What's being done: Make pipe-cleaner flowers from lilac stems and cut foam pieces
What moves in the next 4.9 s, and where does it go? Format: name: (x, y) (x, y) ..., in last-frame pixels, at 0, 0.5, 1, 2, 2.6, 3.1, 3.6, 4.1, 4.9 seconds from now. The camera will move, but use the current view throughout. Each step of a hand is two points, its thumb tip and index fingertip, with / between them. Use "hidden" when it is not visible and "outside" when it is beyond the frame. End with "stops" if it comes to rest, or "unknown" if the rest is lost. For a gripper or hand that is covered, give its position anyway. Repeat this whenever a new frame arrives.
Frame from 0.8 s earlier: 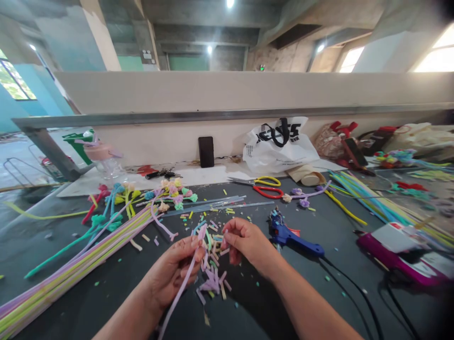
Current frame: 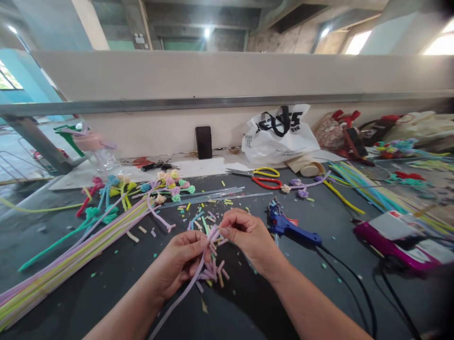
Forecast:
lilac pipe-cleaner stem: (192, 282) (191, 285) (192, 281) (191, 285) (189, 283) (179, 290) (165, 286) (167, 297) (176, 276)
left hand: (209, 241)/(206, 252) (210, 241)/(207, 254) (211, 241)/(208, 253) (210, 243)/(206, 252) (206, 242)/(203, 250) (202, 246)/(198, 249) (192, 235)/(186, 240) (192, 242)/(185, 247) (177, 225)/(178, 234)
right hand: (220, 230)/(222, 232) (217, 230)/(219, 232) (216, 230)/(219, 233) (221, 225)/(218, 223) (222, 221)/(214, 222) (222, 220)/(216, 222) (232, 214)/(231, 221) (228, 216)/(226, 221) (190, 294)/(194, 299)

